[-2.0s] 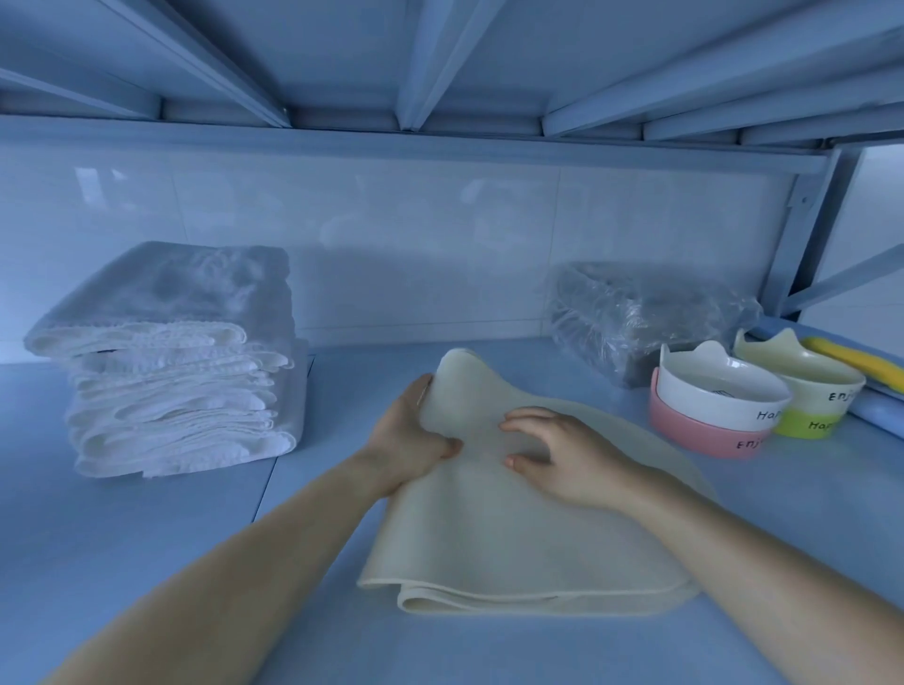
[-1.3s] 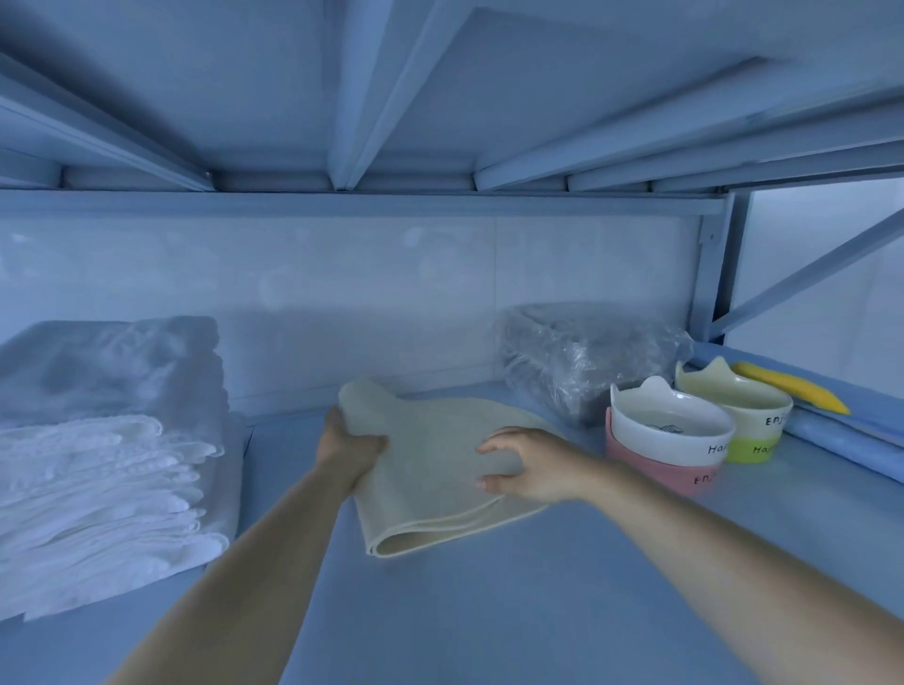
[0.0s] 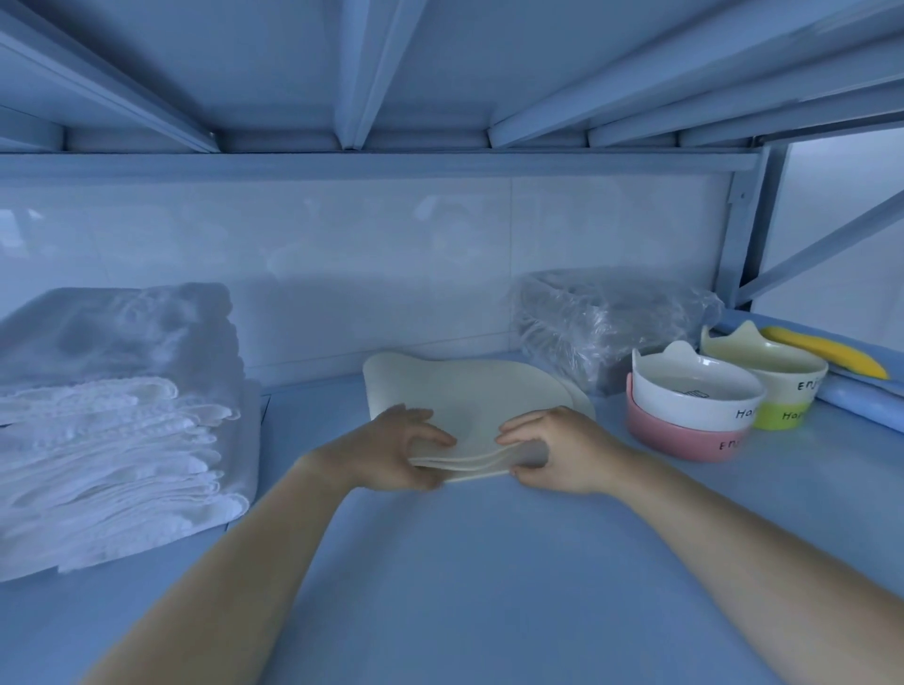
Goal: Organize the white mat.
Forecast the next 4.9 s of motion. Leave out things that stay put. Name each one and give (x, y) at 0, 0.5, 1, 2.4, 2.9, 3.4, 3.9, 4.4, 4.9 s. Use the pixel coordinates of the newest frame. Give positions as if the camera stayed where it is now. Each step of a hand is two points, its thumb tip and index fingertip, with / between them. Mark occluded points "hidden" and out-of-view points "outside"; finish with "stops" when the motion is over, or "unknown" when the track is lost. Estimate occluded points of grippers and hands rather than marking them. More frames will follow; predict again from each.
folded white mat: (473, 410) (475, 407) (475, 400) (462, 394) (465, 396) stops
left hand: (445, 489)/(458, 435) (465, 476)/(468, 438) (460, 442)/(470, 424) (411, 440)/(449, 429) (434, 446)/(452, 428) (457, 502)/(446, 425) (549, 629)/(508, 558) outside outside
right hand: (512, 469)/(496, 440) (503, 470)/(497, 443) (531, 453)/(503, 434) (544, 424)/(517, 420) (508, 446)/(498, 437) (520, 493)/(514, 465) (577, 618)/(560, 578) outside (68, 666)/(57, 566)

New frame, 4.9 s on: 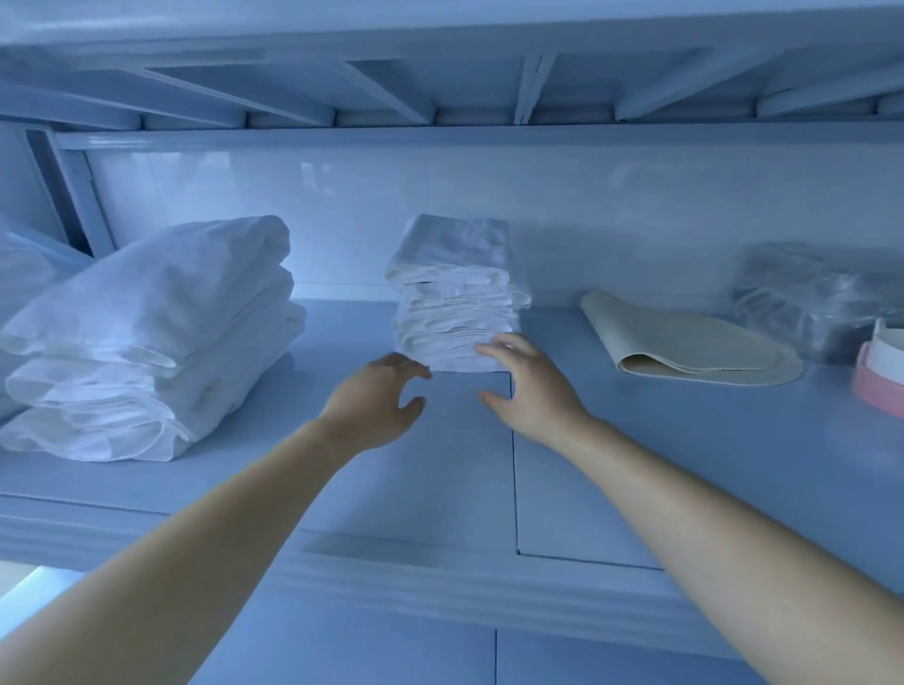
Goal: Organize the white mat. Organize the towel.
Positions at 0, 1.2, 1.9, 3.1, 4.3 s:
stack of small white towels: (456, 294) (442, 301) (380, 338) (294, 344) (306, 348)
left hand: (422, 395)/(430, 371) (386, 350)/(433, 324) (320, 453)/(322, 343) (210, 435)/(204, 339) (66, 392)/(108, 329)
right hand: (480, 392)/(474, 348) (486, 367)/(467, 305) (395, 434)/(426, 307) (303, 456)/(318, 331) (169, 406)/(116, 321)

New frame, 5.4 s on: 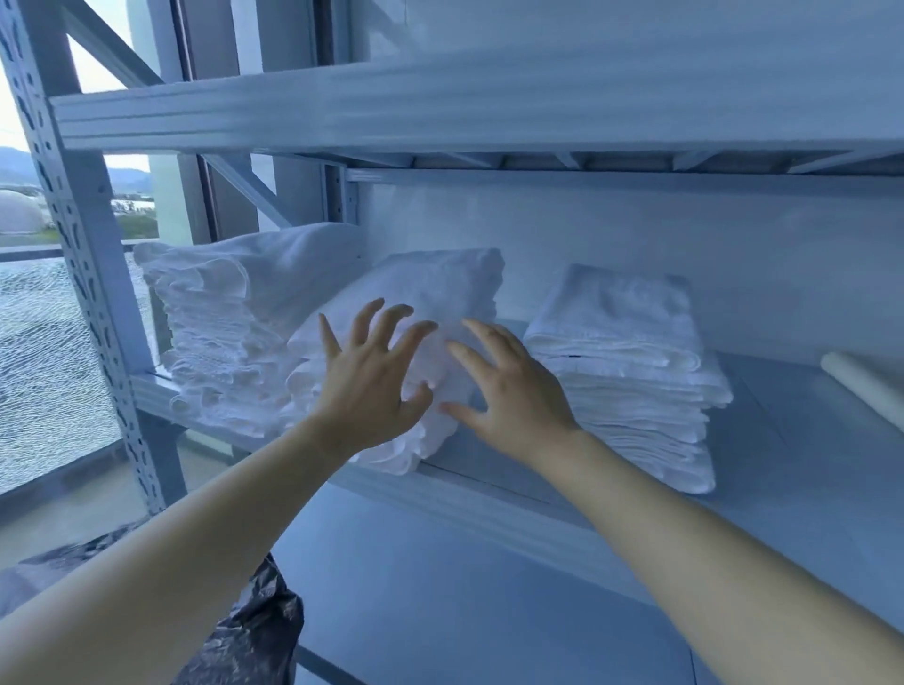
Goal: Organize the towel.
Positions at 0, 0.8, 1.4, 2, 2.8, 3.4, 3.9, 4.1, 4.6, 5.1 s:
stack of small white towels: (629, 374) (624, 367) (577, 386) (559, 397) (547, 389) (557, 389) stops
tall stack of white towels: (240, 322) (240, 322) (240, 322) (240, 322) (240, 322) (240, 322) (240, 322) (240, 322) (240, 322) (255, 311)
left hand: (424, 384)/(428, 326) (570, 420)/(630, 343) (510, 428)/(584, 359) (578, 424)/(560, 351) (595, 412)/(574, 351) (481, 442)/(477, 371) (331, 402)/(338, 336) (283, 395)/(292, 334) (207, 419)/(215, 344) (237, 392)/(237, 336)
right hand: (439, 401)/(449, 335) (659, 465)/(663, 358) (625, 486)/(624, 377) (587, 508)/(611, 384) (608, 448)/(619, 365) (546, 469)/(536, 394) (363, 418)/(356, 356) (312, 397)/(305, 343) (253, 396)/(246, 339) (254, 383)/(256, 330)

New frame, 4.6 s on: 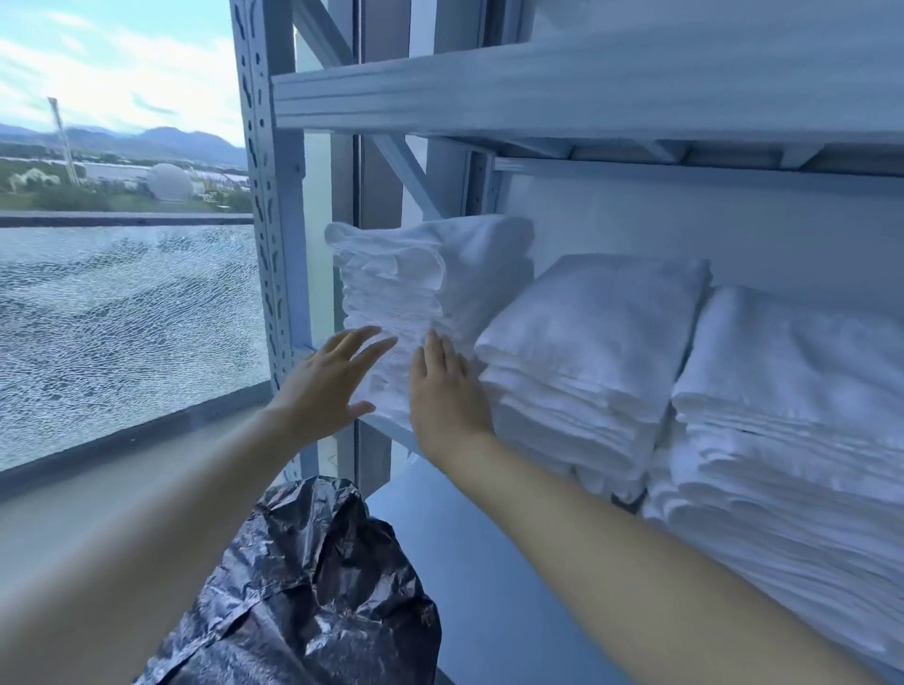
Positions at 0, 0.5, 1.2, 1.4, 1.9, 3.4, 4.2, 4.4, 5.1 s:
stack of small white towels: (798, 452) (798, 452) (798, 452) (798, 452) (798, 452) (798, 452) (781, 438) (783, 435) (767, 404)
stack of thick white towels: (590, 367) (590, 367) (590, 367) (590, 367) (576, 368) (588, 349) (560, 354) stops
left hand: (374, 408)/(390, 333) (396, 383)/(409, 327) (407, 369)/(419, 318) (398, 374)/(412, 327) (494, 448)/(506, 333) (566, 359)/(558, 297) (839, 569)/(845, 460) (836, 539)/(854, 451) (791, 483)/(810, 407)
right hand: (426, 394)/(426, 333) (421, 378)/(429, 323) (434, 361)/(443, 326) (433, 386)/(439, 333) (547, 414)/(551, 344) (588, 381)/(595, 300) (858, 574)/outside (851, 561)/outside (793, 492)/(840, 420)

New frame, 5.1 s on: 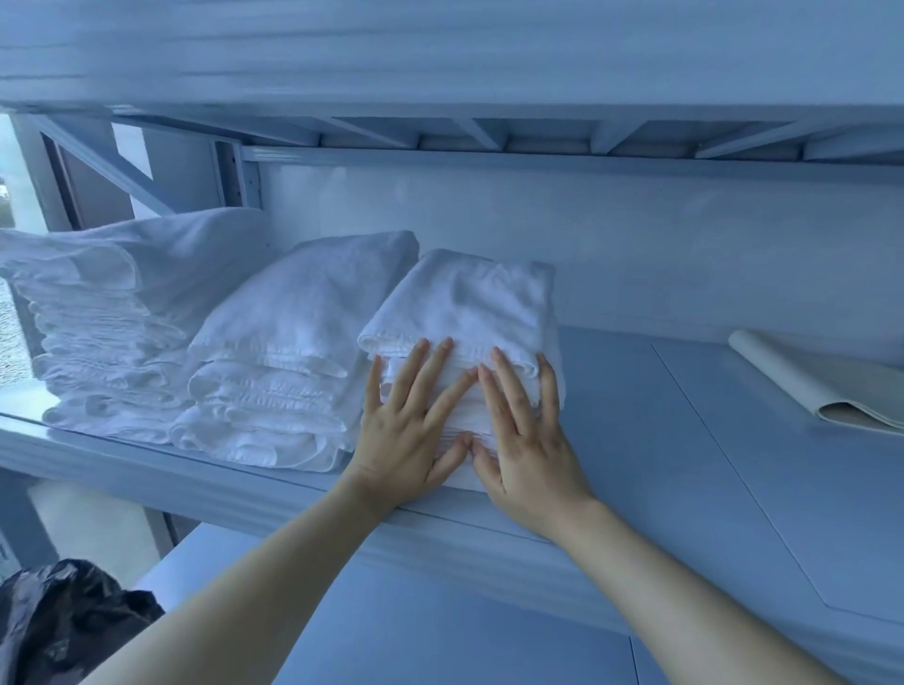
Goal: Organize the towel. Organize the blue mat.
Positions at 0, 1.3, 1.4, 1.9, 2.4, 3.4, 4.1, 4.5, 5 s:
stack of small white towels: (466, 360) (456, 366) (448, 366) (454, 370) (454, 370) hidden hidden hidden hidden
left hand: (471, 427)/(470, 358) (385, 411)/(450, 398) (380, 421)/(448, 399) (464, 460)/(476, 378) (879, 604)/(827, 530) outside outside outside outside
right hand: (472, 434)/(491, 364) (483, 485)/(470, 380) (479, 487)/(468, 381) (485, 495)/(489, 397) outside outside outside outside outside

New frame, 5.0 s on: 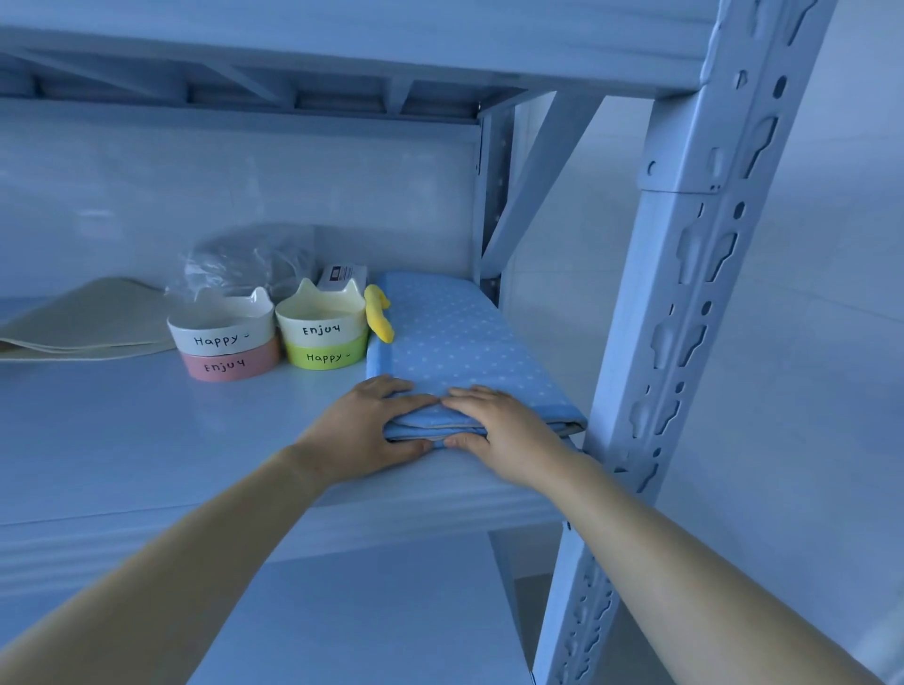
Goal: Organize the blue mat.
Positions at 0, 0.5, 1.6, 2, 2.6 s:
blue dotted mat with yellow trim: (459, 350) (458, 350) (446, 339) stops
left hand: (426, 446)/(433, 397) (426, 434)/(431, 392) (410, 412)/(413, 372) (419, 402)/(413, 361) (410, 406)/(406, 366)
right hand: (442, 433)/(438, 391) (443, 435)/(446, 380) (426, 415)/(426, 366) (428, 404)/(429, 366) (428, 405)/(431, 369)

